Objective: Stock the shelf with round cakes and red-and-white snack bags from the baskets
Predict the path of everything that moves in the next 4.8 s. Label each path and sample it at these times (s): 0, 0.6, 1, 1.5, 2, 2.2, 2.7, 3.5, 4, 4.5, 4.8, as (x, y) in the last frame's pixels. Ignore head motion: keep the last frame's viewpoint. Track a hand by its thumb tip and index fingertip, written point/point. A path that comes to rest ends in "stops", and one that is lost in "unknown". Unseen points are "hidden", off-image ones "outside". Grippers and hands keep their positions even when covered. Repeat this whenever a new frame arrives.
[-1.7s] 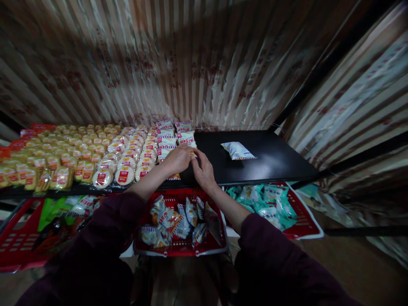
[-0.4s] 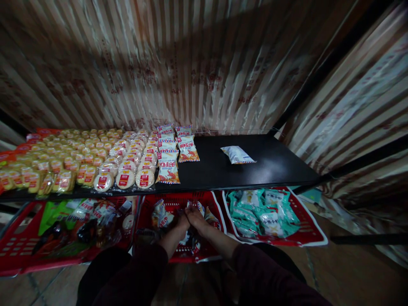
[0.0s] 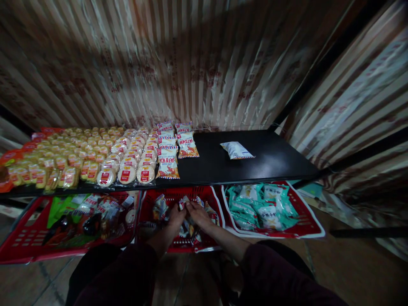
red-and-white snack bag: (184, 209) (189, 211) (190, 210) (190, 196) (195, 183) (197, 180) (199, 180) (189, 166) (193, 167) (196, 170) (191, 177)

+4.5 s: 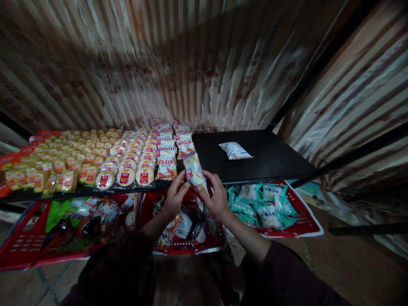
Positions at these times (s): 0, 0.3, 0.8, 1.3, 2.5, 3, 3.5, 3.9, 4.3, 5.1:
red-and-white snack bag: (194, 172) (190, 179) (183, 183) (196, 193) (193, 181) (196, 179) (198, 176) (197, 174) (199, 165) (194, 155)
left hand: (189, 183)/(188, 171) (189, 183)/(191, 175) (184, 179)/(187, 174) (194, 191)/(198, 189) (193, 187)/(194, 180) (187, 183)/(192, 176) (188, 183)/(190, 172) (189, 182)/(190, 171) (189, 181)/(191, 169) (191, 177)/(195, 161)
right hand: (199, 186)/(200, 172) (190, 197)/(191, 177) (198, 188)/(194, 180) (208, 171)/(207, 174) (202, 178)/(200, 172) (202, 180)/(201, 167) (199, 184)/(201, 164) (194, 188)/(199, 163) (200, 177)/(199, 164) (199, 160)/(199, 152)

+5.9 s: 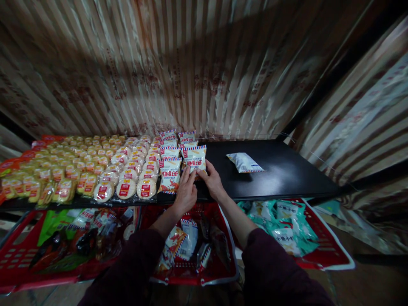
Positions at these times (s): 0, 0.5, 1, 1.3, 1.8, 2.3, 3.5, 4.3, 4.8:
left hand: (196, 188)/(199, 170) (196, 190)/(201, 174) (194, 188)/(199, 172) (194, 188)/(198, 173) (195, 188)/(199, 174) (194, 188)/(199, 174) (169, 233)/(174, 231) (170, 238)/(172, 234) (171, 235)/(175, 230)
right hand: (198, 169)/(201, 159) (199, 167)/(202, 159) (198, 167)/(199, 161) (198, 167)/(200, 160) (197, 165)/(201, 155) (197, 164)/(201, 154) (180, 230)/(176, 225) unknown

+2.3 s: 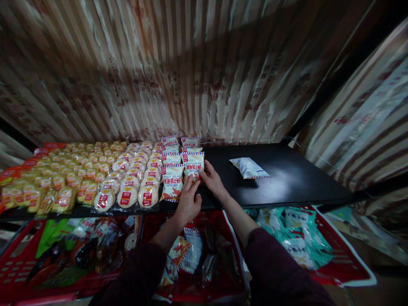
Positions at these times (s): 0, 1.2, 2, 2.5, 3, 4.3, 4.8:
red-and-white snack bag: hidden hidden (177, 252) (175, 255) (182, 250) (190, 228) (194, 222)
left hand: (197, 195)/(201, 180) (172, 244)/(176, 241) (172, 249)/(174, 244) (174, 246)/(178, 240) (177, 236)/(184, 228) (182, 201)/(183, 203) (183, 194)/(184, 196)
right hand: (200, 169)/(203, 160) (183, 240)/(179, 234) unknown

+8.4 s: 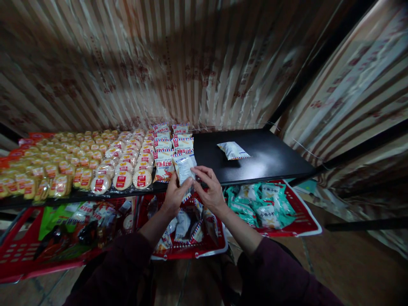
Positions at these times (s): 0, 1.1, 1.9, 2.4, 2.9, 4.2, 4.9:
red-and-white snack bag: (185, 173) (194, 189) (190, 183) (186, 177) (190, 171) (192, 161) (186, 159)
left hand: (192, 178)/(187, 170) (196, 192)/(197, 182) (191, 184)/(193, 179) (184, 175)/(187, 169) (179, 173)/(184, 165) (193, 182)/(193, 169) (192, 187)/(192, 173)
right hand: (194, 181)/(191, 169) (204, 167)/(204, 171) (201, 173)/(203, 162) (199, 174)/(195, 171) (200, 176)/(196, 166) (200, 165)/(197, 159) (194, 165)/(193, 161)

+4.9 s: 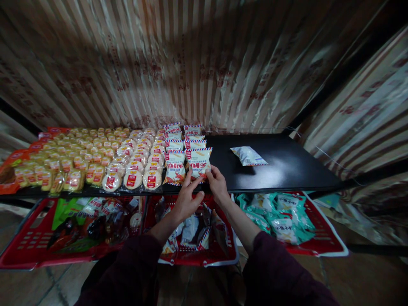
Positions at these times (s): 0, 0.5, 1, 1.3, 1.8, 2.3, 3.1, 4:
left hand: (204, 193)/(205, 178) (202, 192)/(203, 176) (199, 193)/(199, 175) (199, 193)/(199, 175) (199, 194)/(199, 175) (197, 196)/(200, 177) (198, 198)/(200, 177) (198, 194)/(199, 174)
right hand: (207, 170)/(205, 165) (206, 171)/(208, 163) (204, 171)/(208, 161) (204, 171)/(209, 161) (205, 171)/(210, 161) (208, 176)/(212, 164) (199, 171)/(196, 158) (196, 167)/(193, 156)

